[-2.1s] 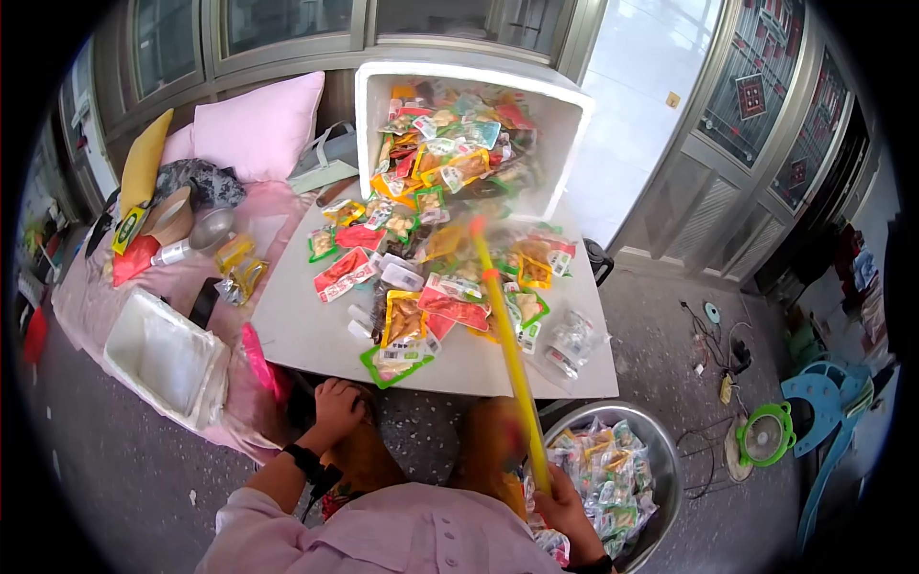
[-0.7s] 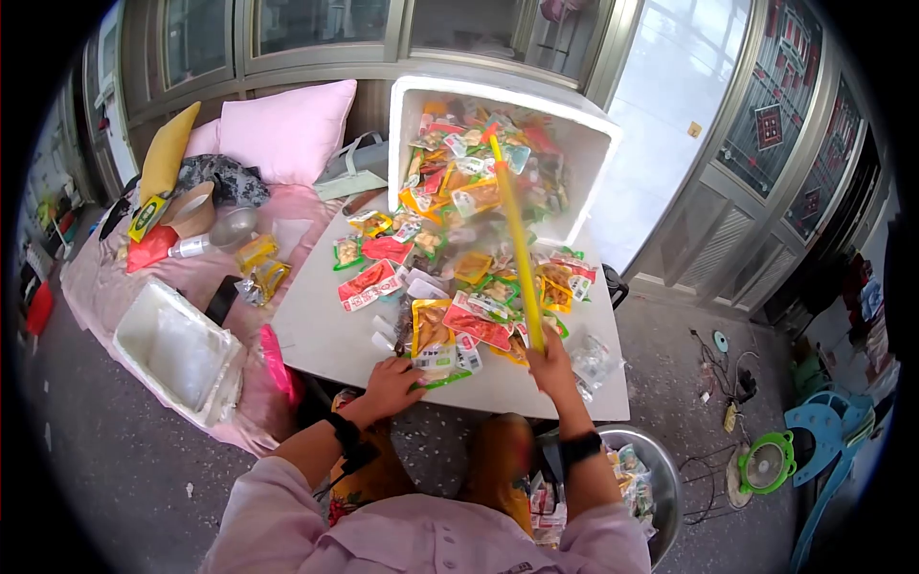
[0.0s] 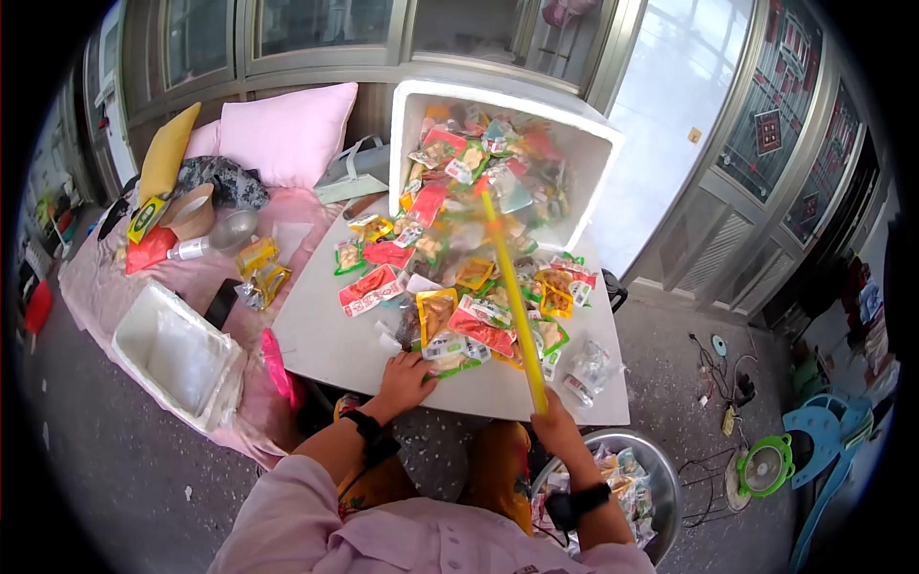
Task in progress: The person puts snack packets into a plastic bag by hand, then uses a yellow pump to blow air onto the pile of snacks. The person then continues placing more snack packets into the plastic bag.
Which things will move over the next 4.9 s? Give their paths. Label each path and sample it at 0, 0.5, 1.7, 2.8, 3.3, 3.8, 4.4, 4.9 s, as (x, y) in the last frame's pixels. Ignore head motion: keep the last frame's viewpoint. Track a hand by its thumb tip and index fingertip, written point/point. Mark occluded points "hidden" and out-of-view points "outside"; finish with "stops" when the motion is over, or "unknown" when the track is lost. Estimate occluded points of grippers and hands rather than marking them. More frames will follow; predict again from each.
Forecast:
yellow pump with orange ends: (515, 304) (521, 260) (527, 286) (507, 290) (512, 334) (409, 336) (309, 281) (292, 267)
left hand: (433, 381)/(430, 367) (434, 381)/(426, 367) (434, 377)/(425, 370) (434, 379)/(425, 370) (433, 380)/(425, 371) (463, 427)/(471, 423) (322, 309)/(325, 315) (316, 324)/(302, 307)
right hand: (538, 416)/(549, 386) (532, 333)/(542, 311) (556, 365)/(562, 339) (536, 368)/(539, 347) (552, 457)/(560, 429) (473, 447)/(469, 417) (477, 436)/(475, 422) (489, 418)/(485, 409)

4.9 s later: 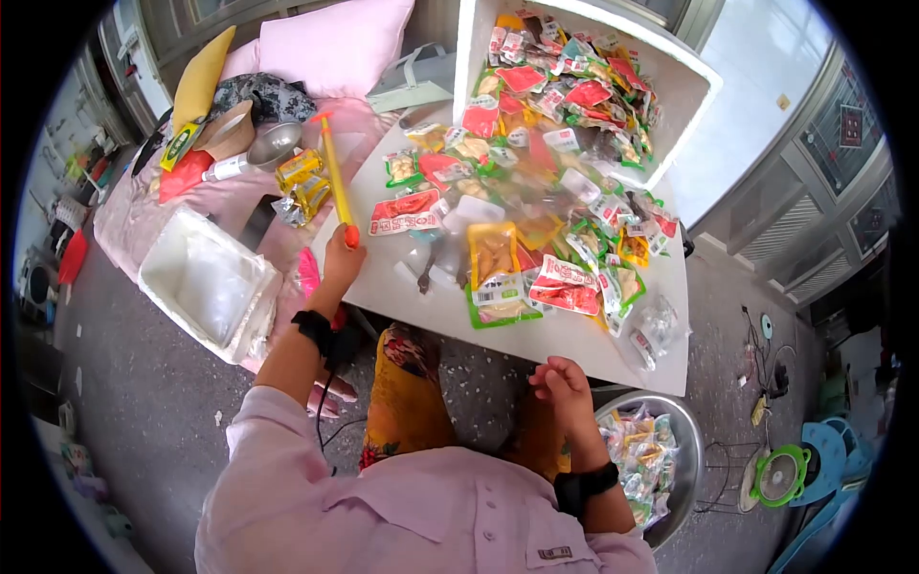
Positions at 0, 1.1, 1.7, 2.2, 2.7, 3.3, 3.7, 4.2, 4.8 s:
clear plastic bag: hidden (210, 278) (301, 286) (436, 318) (477, 283) (469, 276) stops
red and white snack packet: (564, 287) (564, 287) (564, 287) (564, 287) (564, 287) (572, 288) (563, 297) (560, 314) (550, 345)
left hand: (361, 244)/(346, 224) (229, 292)/(226, 297) (342, 301)/(341, 301) (484, 360)/(487, 344) (480, 322)/(480, 313) (499, 314)/(500, 291) (502, 318)/(507, 291) (503, 317)/(506, 293) (501, 325)/(503, 311)
right hand: (551, 373)/(548, 361) (546, 369)/(544, 358) (529, 365)/(527, 353) (490, 343)/(483, 346) (558, 316)/(561, 311) (561, 307)/(575, 299) (569, 305)/(589, 294) (560, 329)/(574, 317) (562, 336)/(564, 335)

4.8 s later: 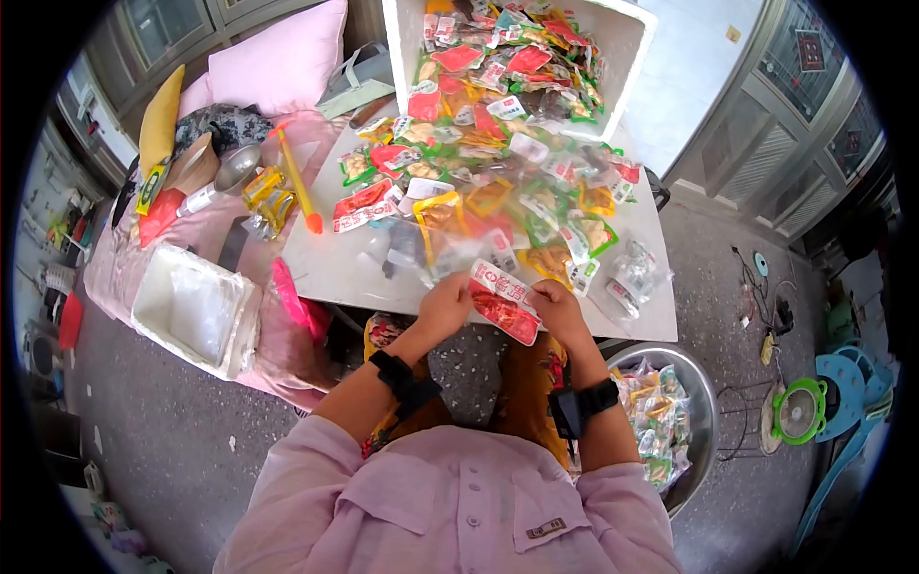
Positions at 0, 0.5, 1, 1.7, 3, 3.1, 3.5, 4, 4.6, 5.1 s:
clear plastic bag: (424, 258) (425, 259) (424, 260) (424, 258) (408, 264) stops
red and white snack packet: (505, 301) (463, 292) (467, 300) (450, 275) (411, 266) (412, 266) (416, 267) (415, 273) stops
red and white snack packet: hidden hidden hidden hidden (522, 250) (536, 258) (551, 280) (489, 287) (518, 295) (493, 310)
left hand: (466, 295)/(466, 281) (457, 298)/(459, 285) (464, 305)/(466, 292) (467, 305)/(474, 291) (454, 303)/(459, 290) (453, 302)/(458, 289) (463, 308)/(459, 287) (500, 314)/(498, 296) (461, 319)/(450, 303) (457, 303)/(453, 300)
right hand: (529, 295)/(531, 294) (495, 280)/(494, 280) (499, 286)/(500, 285) (489, 286)/(490, 280) (551, 252)/(546, 255) (568, 260)/(564, 258) (592, 274)/(592, 273) (549, 296)/(543, 290) (543, 315)/(537, 316) (512, 317)/(509, 318)

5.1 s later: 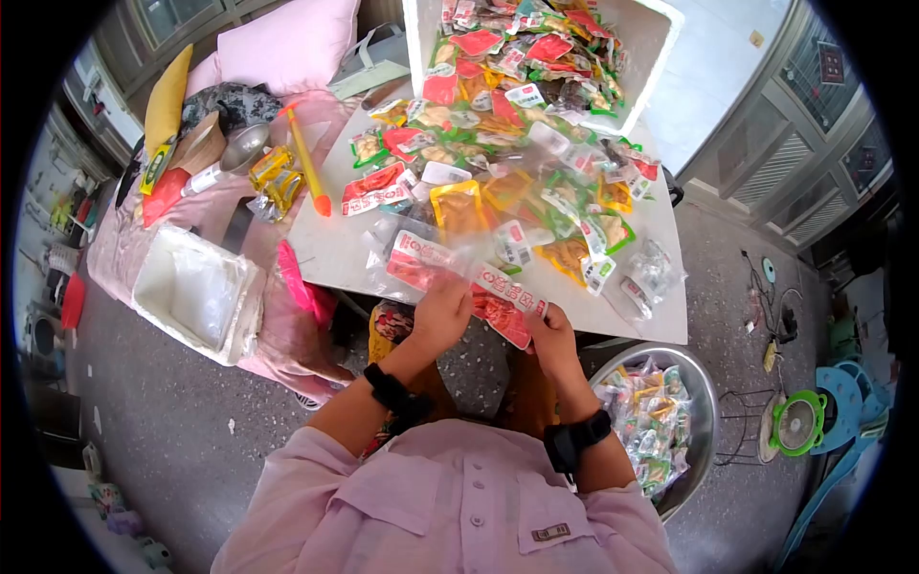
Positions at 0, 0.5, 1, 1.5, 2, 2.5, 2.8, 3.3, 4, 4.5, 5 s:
red and white snack packet: (424, 264) (414, 258) (418, 254) (421, 247) (422, 247) (445, 247) stops
red and white snack packet: (507, 304) (456, 274) (414, 269) (414, 262) (413, 262) (439, 259) (434, 268) stops
red and white snack packet: hidden hidden hidden hidden (509, 229) (560, 257) (536, 290) (541, 287) (519, 318) (527, 319) (543, 307)
left hand: (470, 295)/(466, 292) (470, 295)/(467, 292) (458, 294)/(456, 289) (456, 286)/(453, 282) (454, 286)/(452, 282) (488, 294)/(487, 289) (474, 301)/(471, 296) (474, 303)/(472, 285) (487, 299)/(495, 269) (493, 298)/(494, 271) (474, 303)/(476, 292)
right hand: (527, 312)/(523, 314) (489, 279)/(487, 284) (529, 256)/(529, 245) (505, 246)/(497, 248) (524, 243)/(520, 246) (595, 267)/(593, 266) (571, 291)/(571, 287) (569, 302)/(577, 297) (550, 336)/(548, 318) (557, 323)/(541, 302) (559, 319)/(556, 303)

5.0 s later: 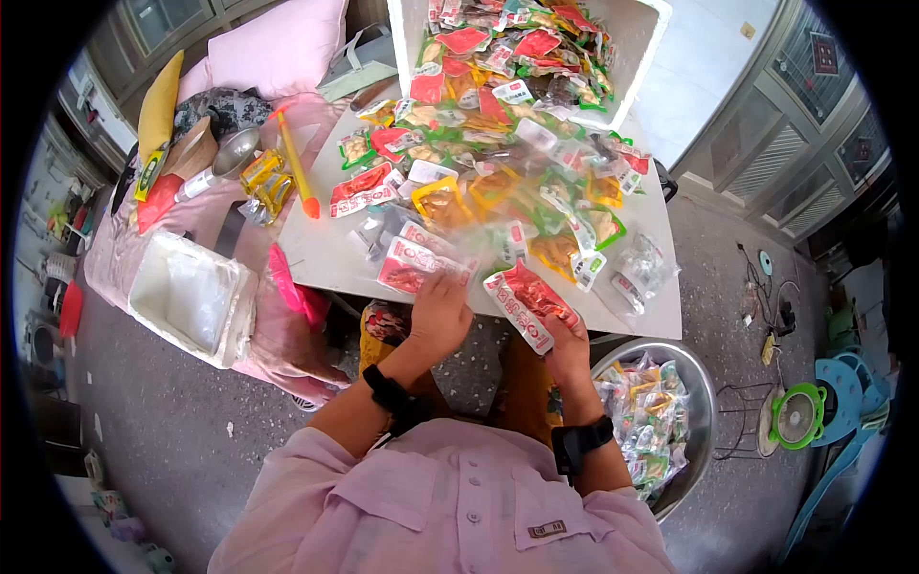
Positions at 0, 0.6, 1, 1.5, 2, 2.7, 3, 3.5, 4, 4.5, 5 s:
clear plastic bag: (416, 258) (407, 259) (413, 263) (412, 259) (406, 256) (441, 257) (455, 280) (511, 272) (540, 372) (698, 396) (656, 416)
red and white snack packet: (428, 251) (412, 251) (406, 257) (397, 268) (392, 265) (420, 273) (431, 295) hidden hidden hidden hidden
red and white snack packet: (419, 271) (395, 269) (393, 273) (387, 278) (381, 274) (416, 279) (439, 302) hidden hidden hidden hidden
red and white snack packet: (531, 304) (478, 279) (451, 270) (425, 260) (408, 250) (429, 264) (463, 298) (518, 282) (536, 374) (664, 392) (643, 420)
left hand: (461, 302)/(463, 291) (455, 305)/(457, 291) (459, 313)/(460, 301) (455, 318)/(456, 307) (448, 320)/(450, 299) (402, 254)/(412, 235) (413, 237)/(435, 230) (454, 245)/(468, 240) (522, 334)/(536, 334) (482, 334)/(486, 335) (440, 343)/(441, 344)
right hand: (547, 317)/(544, 301) (490, 274)/(482, 260) (469, 281)/(463, 274) (456, 284)/(448, 279) (447, 271)/(443, 270) (492, 268)/(500, 251) (505, 277)/(508, 264) (560, 267)/(562, 266) (562, 378)/(560, 362) (682, 405)/(678, 405) (664, 419)/(663, 421)

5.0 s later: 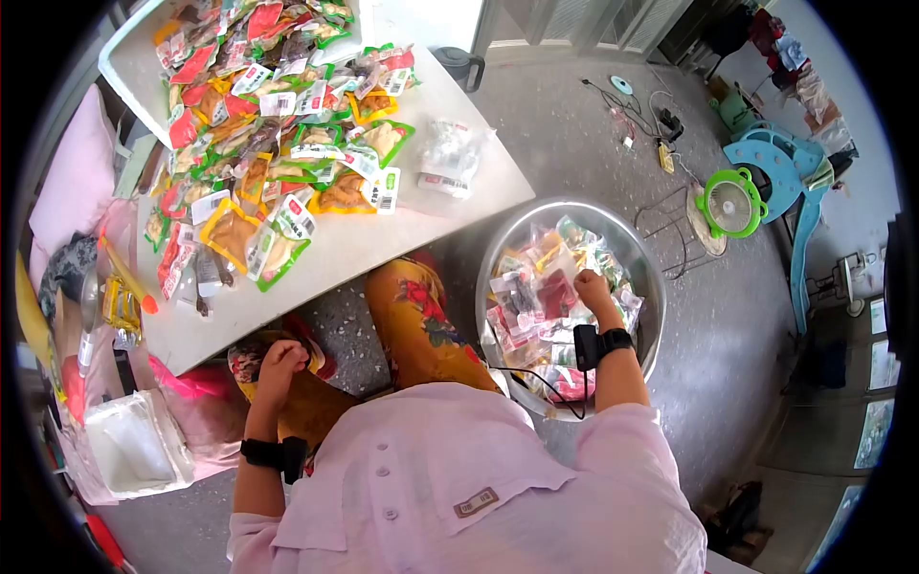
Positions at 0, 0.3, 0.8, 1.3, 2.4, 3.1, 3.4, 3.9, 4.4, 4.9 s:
clear plastic bag: (553, 287) (514, 259) stops
clear plastic bag: hidden hidden hidden (133, 435) (139, 433) (151, 348) (244, 283) (228, 308) (200, 303) (211, 297)
left hand: (295, 349)/(300, 347) (293, 349)/(297, 348) (166, 384)/(161, 380) (154, 439)/(157, 443) (162, 446)/(166, 448) (192, 361)/(192, 362) (277, 314)/(279, 316) (268, 311)/(272, 316) (257, 312)/(253, 314) (266, 299)/(264, 298)
right hand: (576, 280)/(577, 282) (567, 256)/(566, 257) (406, 278)/(406, 274) (384, 289)/(383, 284) (383, 285)/(383, 282) (331, 302)/(330, 298) (273, 306)/(274, 308) (273, 296)/(273, 300) (271, 287)/(272, 274) (286, 237)/(291, 233)

